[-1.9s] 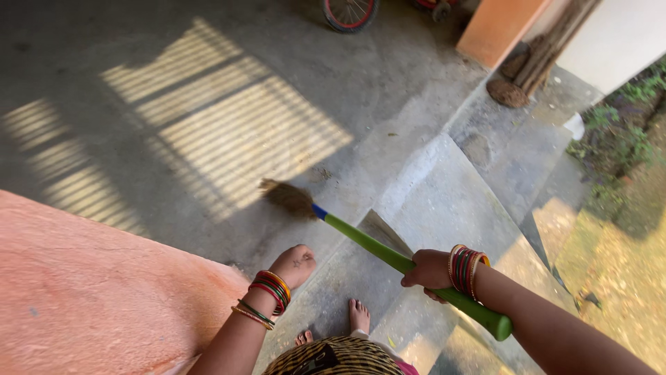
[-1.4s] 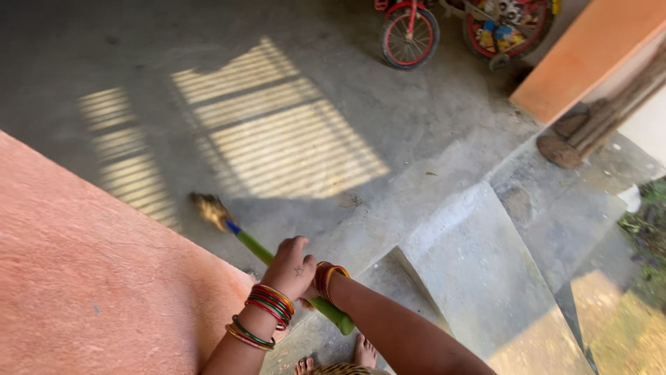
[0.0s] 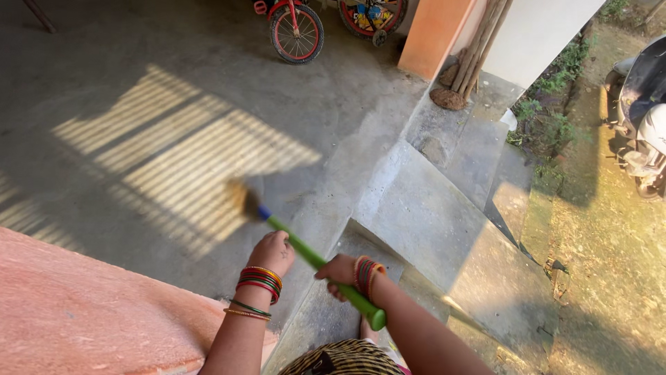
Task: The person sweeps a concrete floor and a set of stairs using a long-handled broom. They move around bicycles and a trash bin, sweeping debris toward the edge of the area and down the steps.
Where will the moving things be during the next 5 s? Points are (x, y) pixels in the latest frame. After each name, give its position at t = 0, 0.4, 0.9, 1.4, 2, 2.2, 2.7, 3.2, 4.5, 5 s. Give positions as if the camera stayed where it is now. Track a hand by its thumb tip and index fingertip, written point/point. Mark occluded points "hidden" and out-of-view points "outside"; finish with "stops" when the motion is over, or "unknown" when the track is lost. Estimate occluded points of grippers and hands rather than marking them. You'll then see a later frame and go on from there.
green-handled grass broom: (290, 236) (381, 247) (356, 229) (420, 226) (335, 165) (329, 177) (424, 124) (321, 103) (420, 67) (427, 34)
left hand: (287, 245)/(285, 240) (291, 250)/(295, 247) (315, 252)/(319, 253) (326, 234)/(333, 238) (341, 196)/(340, 195) (338, 205)/(335, 202) (367, 165)/(366, 165) (341, 126)/(333, 122) (434, 74)/(431, 79) (427, 36)/(429, 51)
right hand: (317, 277)/(324, 284) (396, 277)/(396, 284) (384, 278)/(387, 280) (438, 252)/(443, 258) (361, 202)/(367, 208) (351, 202)/(356, 209) (418, 144)/(421, 150) (347, 126)/(353, 136) (426, 82)/(427, 89) (401, 62)/(401, 74)

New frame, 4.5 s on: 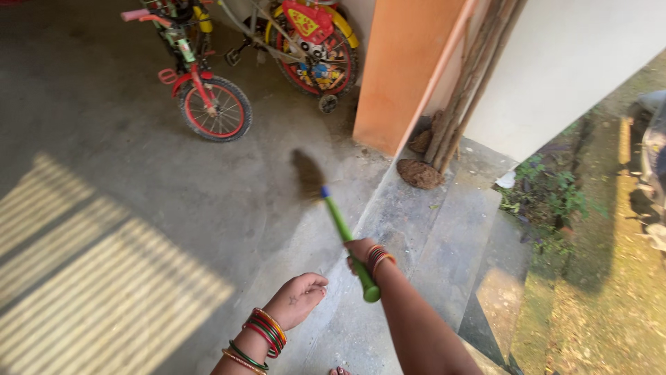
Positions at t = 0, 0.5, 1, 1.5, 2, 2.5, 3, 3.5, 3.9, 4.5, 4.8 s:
green-handled grass broom: (337, 216) (321, 210) (255, 270) outside outside hidden hidden hidden hidden hidden outside
left hand: (324, 291)/(328, 284) (293, 259)/(302, 276) (237, 340)/(240, 342) outside unknown
right hand: (344, 242)/(347, 252) (292, 237)/(293, 252) (239, 297)/(242, 298) outside outside unknown

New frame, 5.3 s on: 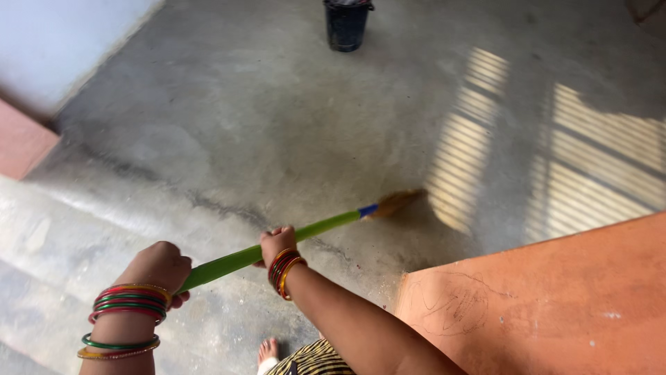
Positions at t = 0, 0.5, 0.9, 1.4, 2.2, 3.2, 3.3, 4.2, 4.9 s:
green-handled grass broom: (317, 228) (452, 197) (402, 208) (323, 194) (296, 284) (316, 314) (317, 290) (348, 188) (519, 176)
left hand: (188, 259)/(188, 281) (333, 237)/(335, 221) (319, 231)/(326, 221) (302, 231)/(309, 226) (316, 279)/(315, 273) (334, 286)/(328, 269) (329, 278)/(323, 241) (311, 208)/(316, 191) (390, 165)/(392, 161)
right hand: (262, 234)/(273, 232) (413, 231)/(418, 232) (382, 246)/(381, 252) (342, 254)/(346, 260) (297, 355)/(301, 359) (332, 365)/(342, 372) (340, 342)/(349, 348) (345, 231)/(348, 237) (489, 192)/(489, 195)

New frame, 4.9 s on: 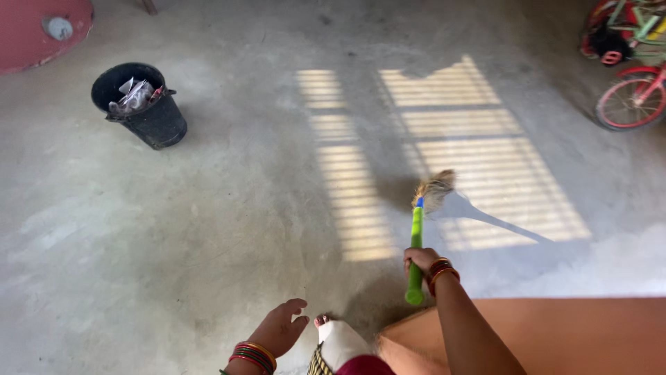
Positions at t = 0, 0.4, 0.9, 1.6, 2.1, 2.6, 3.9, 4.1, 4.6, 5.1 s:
green-handled grass broom: (417, 225) (295, 213) outside outside outside (31, 340) outside outside outside outside
left hand: (306, 317)/(304, 302) (294, 285)/(290, 271) outside outside outside outside/(2, 361) outside outside outside outside
right hand: (404, 256)/(406, 257) (324, 281)/(328, 279) outside outside outside (94, 353)/(108, 349) outside outside outside outside

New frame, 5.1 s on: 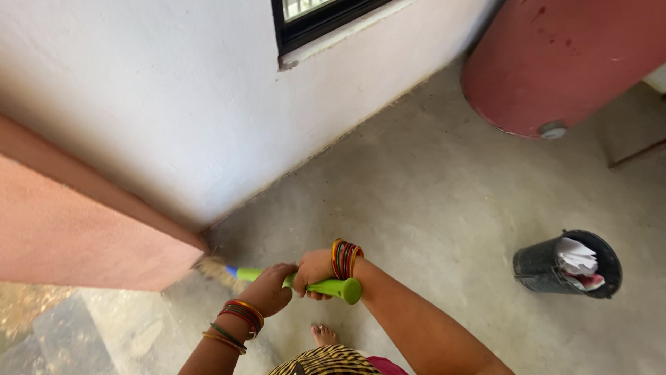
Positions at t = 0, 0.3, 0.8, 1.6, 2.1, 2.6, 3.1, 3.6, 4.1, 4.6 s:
green-handled grass broom: (255, 275) (269, 226) (232, 287) (234, 321) (189, 358) outside outside outside outside outside
left hand: (286, 290)/(297, 270) (283, 255)/(286, 234) (213, 308)/(233, 288) (229, 342)/(227, 342) outside outside outside outside outside outside
right hand: (299, 293)/(305, 294) (282, 262)/(286, 267) (181, 313)/(181, 325) (243, 369)/(241, 373) (187, 357)/(184, 365) outside outside outside outside outside

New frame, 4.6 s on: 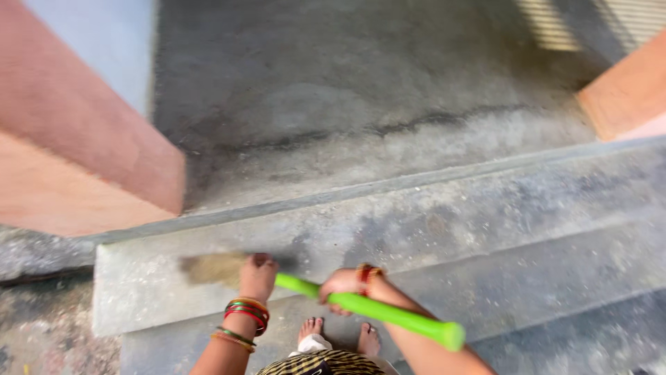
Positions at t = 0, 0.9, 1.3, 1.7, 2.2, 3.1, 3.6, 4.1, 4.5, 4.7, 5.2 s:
green-handled grass broom: (302, 286) (475, 304) (539, 312) (497, 279) (589, 265) outside outside outside outside outside outside
left hand: (274, 260)/(269, 256) (431, 259)/(424, 251) (411, 257)/(408, 257) (436, 250)/(434, 251) (517, 247)/(511, 249) outside/(653, 254) outside outside outside outside outside
right hand: (322, 300)/(326, 304) (496, 334)/(497, 336) (544, 336)/(549, 346) (508, 313)/(512, 320) (598, 290)/(602, 297) outside outside outside outside outside outside

